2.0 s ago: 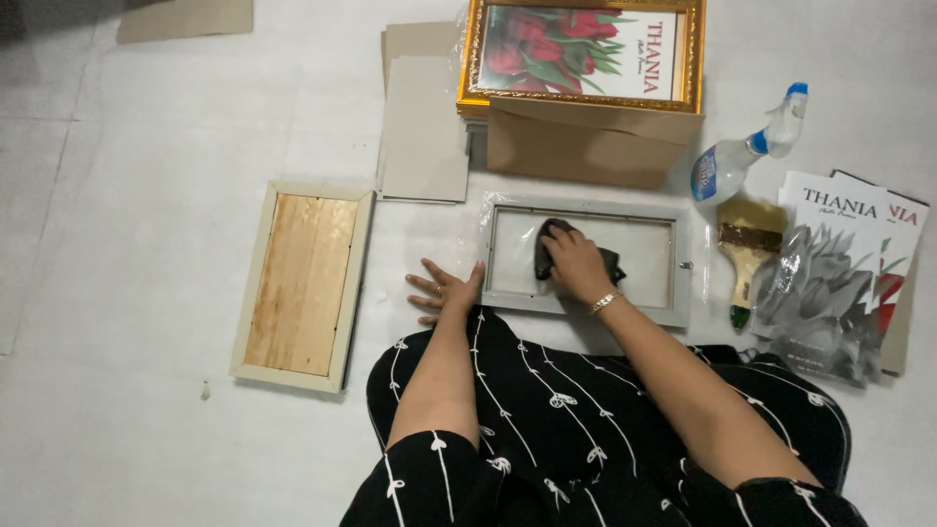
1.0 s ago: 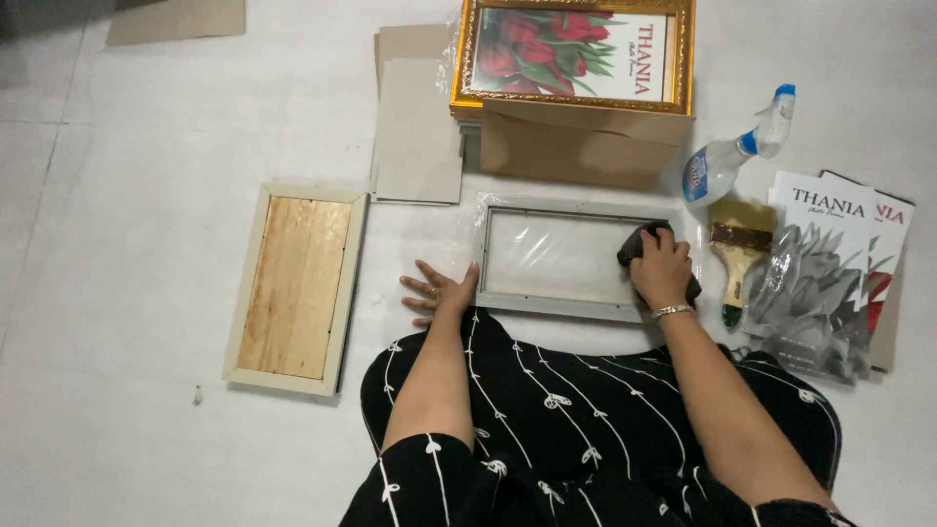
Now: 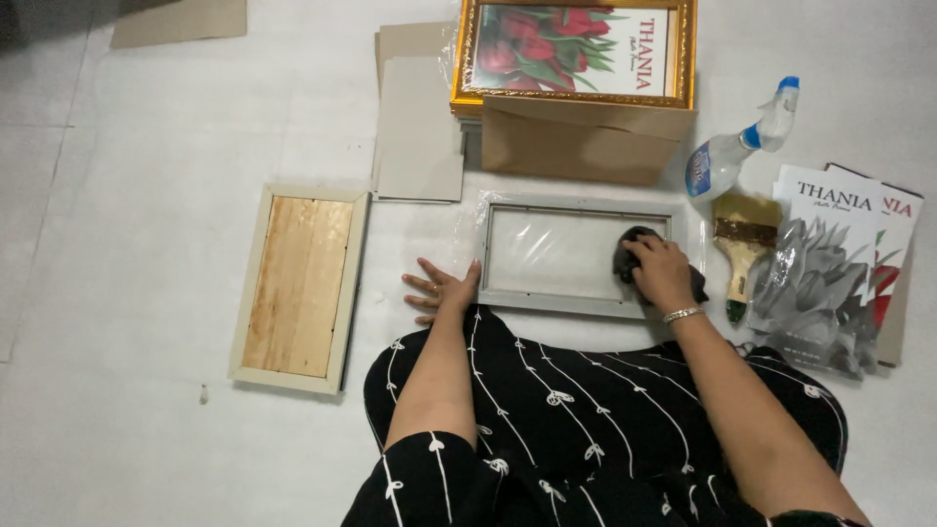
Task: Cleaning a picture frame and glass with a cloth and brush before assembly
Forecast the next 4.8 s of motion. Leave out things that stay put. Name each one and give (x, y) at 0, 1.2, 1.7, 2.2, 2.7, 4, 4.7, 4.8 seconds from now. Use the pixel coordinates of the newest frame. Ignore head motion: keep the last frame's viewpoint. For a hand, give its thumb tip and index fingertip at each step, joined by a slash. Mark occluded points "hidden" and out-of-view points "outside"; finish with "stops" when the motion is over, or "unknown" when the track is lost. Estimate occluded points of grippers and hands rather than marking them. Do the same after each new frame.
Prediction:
dark cleaning cloth: (656, 265) (664, 279) (530, 266) (681, 279) (552, 256) (557, 254) (619, 261) (578, 258)
right hand: (638, 270)/(626, 246) (648, 287)/(637, 264) (508, 273)/(502, 276) (662, 286)/(649, 289) (521, 268)/(523, 275) (527, 289)/(530, 281) (585, 293)/(588, 283) (547, 287)/(550, 283)

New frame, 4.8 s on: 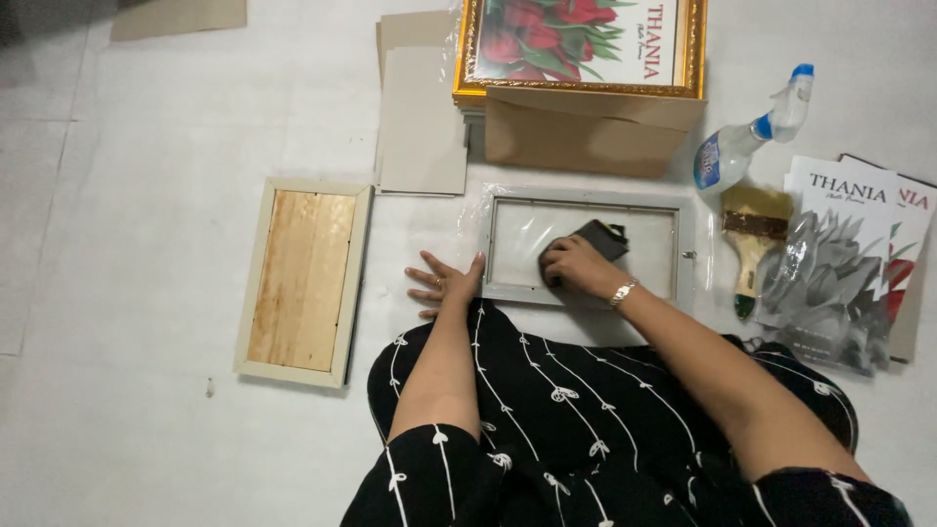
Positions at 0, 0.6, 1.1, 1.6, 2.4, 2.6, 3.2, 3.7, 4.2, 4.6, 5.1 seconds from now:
dark cleaning cloth: (583, 252) (663, 257) (543, 250) (611, 254) (668, 257) (644, 255) (527, 240) (665, 259) (563, 251) (573, 253) (641, 267)
right hand: (552, 282)/(555, 277) (634, 265)/(620, 247) (512, 256)/(505, 236) (582, 244)/(582, 223) (653, 234)/(669, 221) (631, 230)/(650, 216) (500, 223)/(500, 209) (642, 244)/(646, 220) (532, 245)/(535, 219) (544, 263)/(529, 245) (609, 260)/(602, 238)

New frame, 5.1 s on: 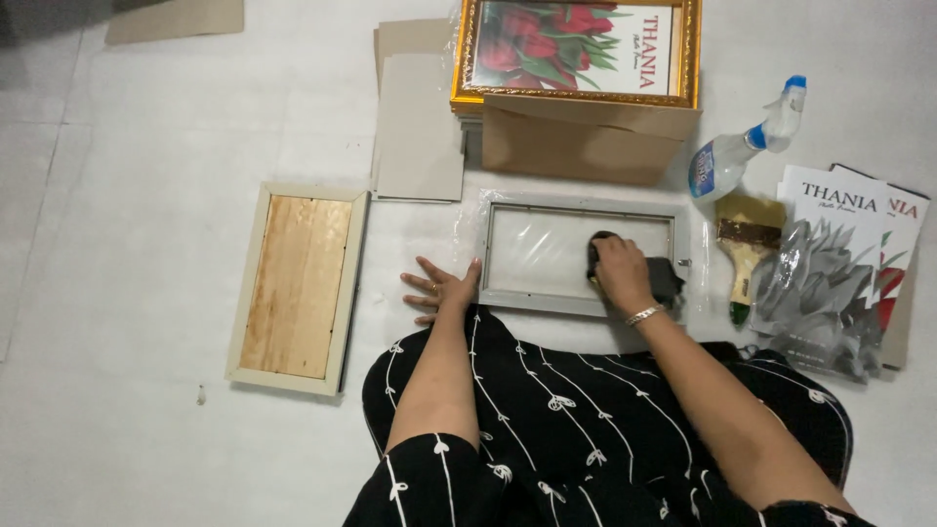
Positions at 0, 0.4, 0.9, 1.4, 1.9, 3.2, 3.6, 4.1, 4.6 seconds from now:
dark cleaning cloth: (634, 271) (530, 256) (693, 285) (550, 258) (653, 273) (576, 257) (673, 267) (680, 255) (642, 284)
right hand: (602, 264)/(595, 242) (499, 256)/(491, 239) (658, 284)/(648, 272) (518, 265)/(508, 254) (625, 285)/(614, 277) (541, 283)/(546, 289) (638, 286)/(647, 299) (643, 252)/(633, 246) (606, 295)/(596, 276)

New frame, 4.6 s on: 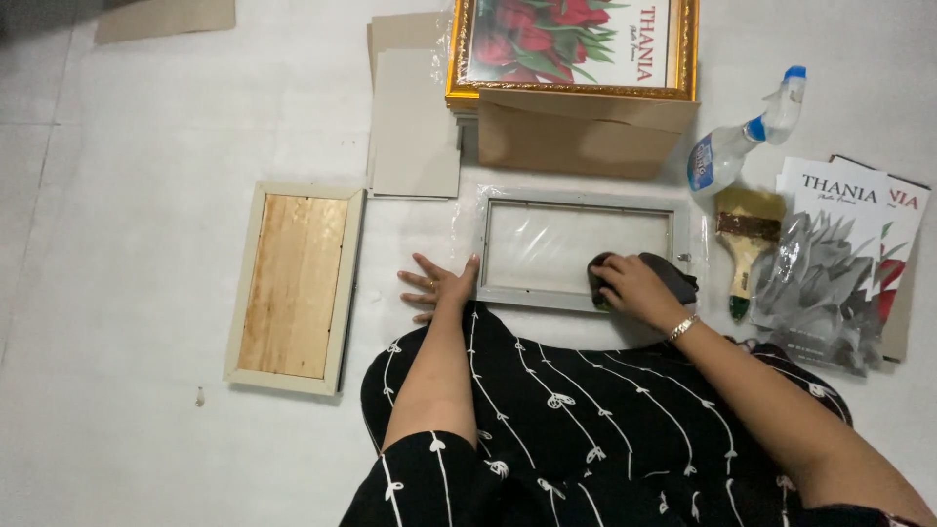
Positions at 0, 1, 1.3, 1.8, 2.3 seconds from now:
dark cleaning cloth: (641, 280) (610, 228) (572, 264) (567, 232) (557, 226)
right hand: (605, 291)/(595, 272) (577, 231)/(567, 216) (540, 274)/(524, 259) (535, 237)/(521, 222) (525, 227)/(513, 211)

